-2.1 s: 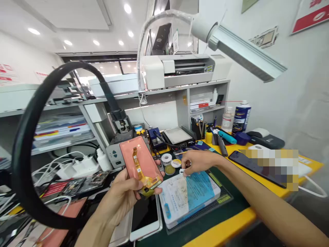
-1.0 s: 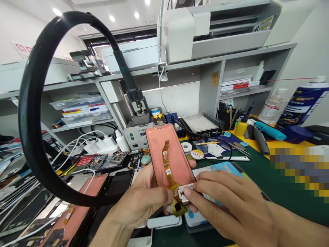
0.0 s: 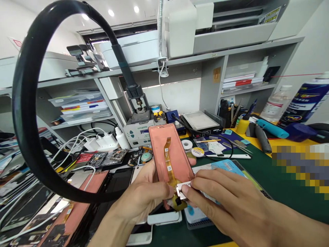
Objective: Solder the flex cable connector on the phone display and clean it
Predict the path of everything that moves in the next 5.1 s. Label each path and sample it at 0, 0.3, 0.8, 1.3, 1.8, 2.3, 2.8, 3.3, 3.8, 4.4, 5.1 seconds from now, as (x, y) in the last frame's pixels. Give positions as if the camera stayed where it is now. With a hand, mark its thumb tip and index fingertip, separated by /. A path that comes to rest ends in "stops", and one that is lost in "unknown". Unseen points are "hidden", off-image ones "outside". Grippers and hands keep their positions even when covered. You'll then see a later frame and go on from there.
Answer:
copper-backed phone display with flex cable: (170, 163) (170, 163) (171, 164) (172, 165) (172, 165) (171, 164) (172, 164) (162, 150) stops
double-edge razor blade: (185, 189) (185, 189) (184, 190) (185, 190) (185, 190) (184, 189) (187, 191) (189, 175) (192, 169) stops
left hand: (179, 194)/(188, 161) (179, 195)/(187, 161) (179, 196)/(187, 161) (179, 199)/(188, 160) (180, 195)/(189, 162) (179, 194)/(187, 162) (179, 196)/(189, 163) (181, 173)/(179, 144) (186, 173)/(187, 152) (189, 174)/(193, 160) (192, 175)/(192, 160)
right hand: (211, 211)/(186, 194) (209, 209)/(186, 193) (206, 202)/(188, 193) (203, 197)/(189, 188) (204, 201)/(187, 193) (209, 209)/(186, 193) (197, 191)/(188, 186) (195, 176)/(186, 169) (194, 169)/(195, 173) stops

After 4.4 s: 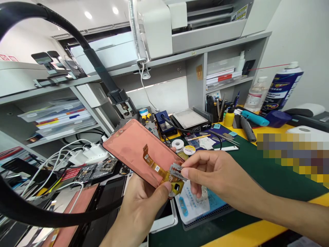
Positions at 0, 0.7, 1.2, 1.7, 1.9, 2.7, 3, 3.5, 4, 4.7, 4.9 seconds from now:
double-edge razor blade: (179, 172) (179, 172) (179, 172) (179, 171) (179, 171) (179, 172) (178, 172) (178, 172) (178, 171) (195, 167) (196, 175)
left hand: (175, 177)/(179, 161) (177, 179)/(179, 162) (174, 176)/(177, 163) (172, 175)/(175, 169) (173, 175)/(175, 163) (173, 177)/(177, 164) (174, 177)/(176, 165) (176, 174)/(176, 169) (175, 173)/(173, 166) (161, 171)/(158, 157) (161, 178)/(163, 161)
right hand: (181, 170)/(183, 174) (181, 172)/(183, 176) (180, 171)/(184, 174) (181, 171)/(184, 173) (180, 176)/(184, 174) (179, 169)/(183, 173) (181, 171)/(183, 176) (180, 169)/(182, 174) (180, 166)/(182, 169) (196, 162)/(199, 166) (200, 169)/(200, 175)

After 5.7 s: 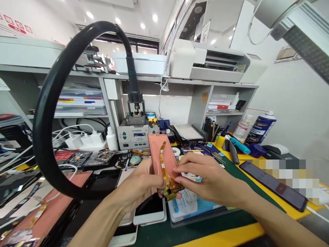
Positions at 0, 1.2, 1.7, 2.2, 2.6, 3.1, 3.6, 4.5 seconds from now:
copper-backed phone display with flex cable: (164, 163) (162, 166) (163, 169) (164, 168) (165, 168) (163, 168) (163, 167) (167, 170)
left hand: (170, 188)/(174, 170) (166, 195)/(168, 188) (166, 199)/(169, 183) (166, 205)/(177, 185) (163, 205)/(177, 189) (163, 199)/(177, 183) (164, 194)/(174, 183) (164, 207)/(166, 199)
right hand: (179, 180)/(174, 177) (173, 191)/(178, 193) (170, 194)/(177, 196) (170, 189)/(178, 194) (170, 190)/(177, 196) (177, 186)/(173, 187) (173, 190)/(177, 190) (171, 193)/(179, 197)

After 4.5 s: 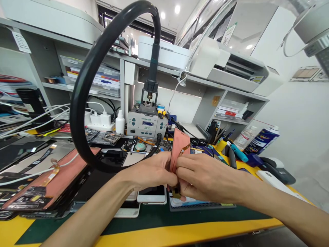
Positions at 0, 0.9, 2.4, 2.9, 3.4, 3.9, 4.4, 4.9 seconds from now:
copper-backed phone display with flex cable: (179, 158) (183, 157) (184, 148) (176, 147) (171, 142) (169, 143) (169, 142) (171, 139)
left hand: (175, 188)/(179, 182) (180, 184)/(194, 169) (193, 162)/(190, 152) (185, 152)/(180, 160) (179, 149)/(177, 159) (180, 148)/(177, 156) (178, 146)/(179, 151) (178, 143)/(178, 151)
right hand: (180, 178)/(186, 183) (193, 174)/(192, 176) (190, 161)/(187, 164) (190, 157)/(188, 160) (182, 169)/(177, 166) (181, 170)/(179, 169) (180, 175)/(178, 166) (182, 173)/(179, 166)

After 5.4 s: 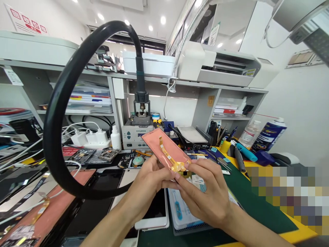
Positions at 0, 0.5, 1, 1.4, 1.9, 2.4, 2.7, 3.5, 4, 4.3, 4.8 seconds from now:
copper-backed phone display with flex cable: (167, 152) (167, 151) (166, 149) (172, 152) (175, 154) (174, 153) (176, 164) (181, 177) (182, 183) (183, 183) (186, 188)
left hand: (179, 170)/(181, 155) (180, 172)/(183, 159) (180, 170)/(180, 158) (186, 179)/(187, 160) (181, 181)/(187, 165) (183, 181)/(183, 159) (182, 194)/(190, 169) (181, 211)/(188, 192) (176, 219)/(185, 197) (182, 221)/(188, 199) (175, 221)/(192, 199)
right hand: (185, 183)/(177, 178) (182, 192)/(176, 177) (193, 161)/(192, 169) (183, 182)/(181, 165) (182, 183)/(180, 167) (182, 188)/(179, 162) (190, 181)/(186, 170) (187, 197)/(186, 199) (183, 204)/(190, 208) (183, 202)/(190, 208) (190, 196)/(192, 208)

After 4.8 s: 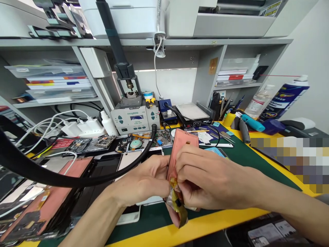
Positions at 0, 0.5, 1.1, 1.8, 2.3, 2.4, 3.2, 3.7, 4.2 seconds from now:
copper-backed phone display with flex cable: (181, 168) (173, 146) (164, 132) (167, 132) (168, 134) (168, 134) (171, 136) stops
left hand: (169, 202)/(187, 179) (175, 180)/(183, 159) (179, 157)/(184, 148) (185, 163)/(186, 143) (183, 160)/(186, 143) (183, 162)/(186, 144) (187, 167)/(190, 148) (184, 167)/(186, 144) (182, 168)/(187, 146)
right hand: (185, 176)/(187, 188) (187, 169)/(184, 172) (175, 156)/(177, 160) (183, 160)/(182, 164) (185, 159)/(180, 162) (185, 160)/(179, 163) (189, 162)/(185, 167) (195, 157)/(190, 162) (192, 138)/(195, 141)

